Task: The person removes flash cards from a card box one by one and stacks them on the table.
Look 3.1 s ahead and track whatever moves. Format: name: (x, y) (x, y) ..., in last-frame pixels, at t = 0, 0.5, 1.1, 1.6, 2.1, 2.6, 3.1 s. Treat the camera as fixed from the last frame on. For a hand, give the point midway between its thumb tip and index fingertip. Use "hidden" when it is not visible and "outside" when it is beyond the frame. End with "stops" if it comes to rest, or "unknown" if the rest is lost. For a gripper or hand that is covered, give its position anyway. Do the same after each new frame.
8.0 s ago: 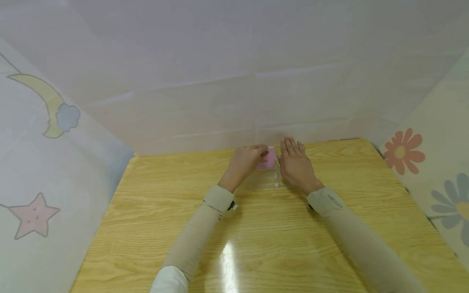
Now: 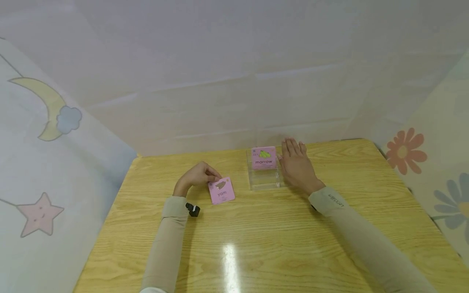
left hand: (223, 180) (224, 183) (225, 182) (226, 179) (227, 172) (231, 166) (236, 158)

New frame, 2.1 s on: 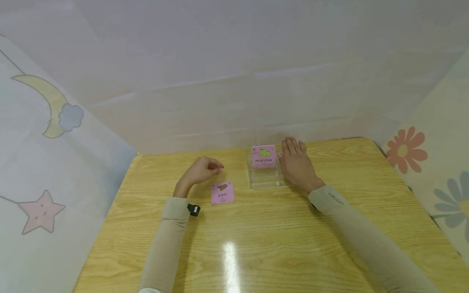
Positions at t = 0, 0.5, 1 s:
left hand: (227, 170) (231, 165) (236, 157)

